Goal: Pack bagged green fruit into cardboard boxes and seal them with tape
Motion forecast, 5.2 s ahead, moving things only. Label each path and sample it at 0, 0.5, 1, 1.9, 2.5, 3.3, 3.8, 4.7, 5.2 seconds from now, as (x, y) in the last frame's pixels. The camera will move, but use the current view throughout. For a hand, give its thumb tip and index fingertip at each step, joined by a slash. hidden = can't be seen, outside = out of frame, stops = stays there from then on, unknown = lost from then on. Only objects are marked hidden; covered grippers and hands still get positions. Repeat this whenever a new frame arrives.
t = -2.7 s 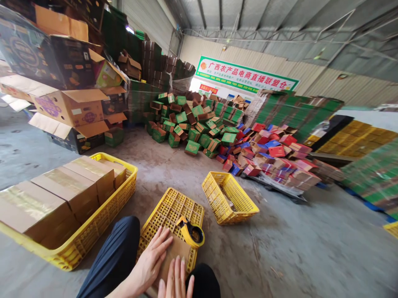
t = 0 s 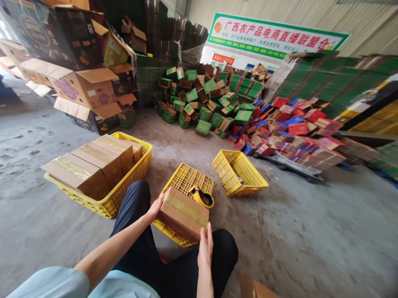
left hand: (165, 192)/(169, 199) (178, 210)/(174, 195) (179, 217)/(181, 202) (181, 226)/(183, 205) (167, 223)/(172, 198) (174, 227)/(180, 207) (174, 228)/(175, 204) (169, 226)/(167, 203) (171, 206)/(162, 200)
right hand: (205, 227)/(210, 224) (195, 220)/(201, 213) (191, 215)/(194, 207) (183, 216)/(187, 209) (192, 227)/(198, 219) (179, 219)/(183, 209) (194, 216)/(203, 210) (193, 231)/(202, 227) (199, 229)/(205, 224)

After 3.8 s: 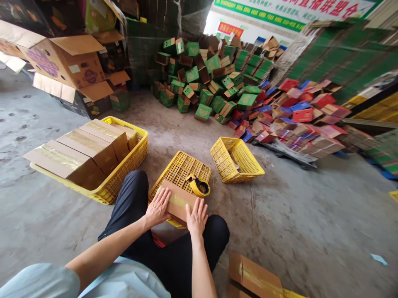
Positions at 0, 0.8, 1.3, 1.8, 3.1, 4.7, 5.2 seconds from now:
small taped brown cardboard box: (179, 204) (180, 205) (180, 205) (189, 206) (183, 203) hidden hidden
left hand: (170, 216)/(171, 193) (166, 213)/(163, 192) (166, 195)/(158, 188) (177, 191)/(183, 200) (189, 197)/(186, 179) unknown
right hand: (190, 204)/(200, 198) (189, 219)/(198, 214) (194, 217)/(201, 211) (177, 215)/(189, 198) (187, 215)/(192, 201) unknown

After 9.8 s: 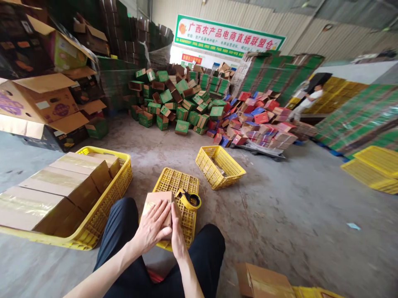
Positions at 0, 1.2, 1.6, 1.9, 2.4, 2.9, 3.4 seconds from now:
small taped brown cardboard box: (158, 215) (166, 217) (171, 219) (167, 221) (167, 220) (170, 220) (167, 224)
left hand: (171, 231)/(171, 205) (150, 213)/(147, 193) (165, 223)/(159, 207) (169, 243)/(172, 221) (162, 236)/(164, 215) (159, 228)/(151, 208) (170, 252)/(174, 232)

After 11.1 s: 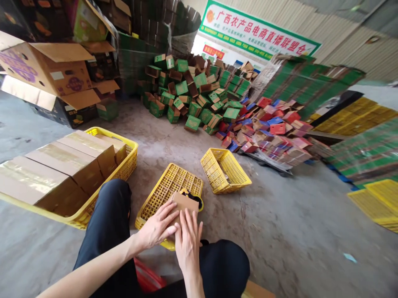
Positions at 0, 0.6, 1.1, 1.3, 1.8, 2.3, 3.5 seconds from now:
left hand: (176, 228)/(181, 211) (180, 219)/(182, 202) (187, 235)/(188, 213) (189, 237)/(188, 214) (189, 239)/(188, 214) (189, 236)/(188, 213) (185, 233)/(186, 230)
right hand: (179, 225)/(182, 210) (192, 219)/(200, 207) (189, 229)/(194, 216) (196, 231)/(195, 220) (194, 214)/(197, 221) (201, 216)/(199, 223) (200, 231)/(197, 224)

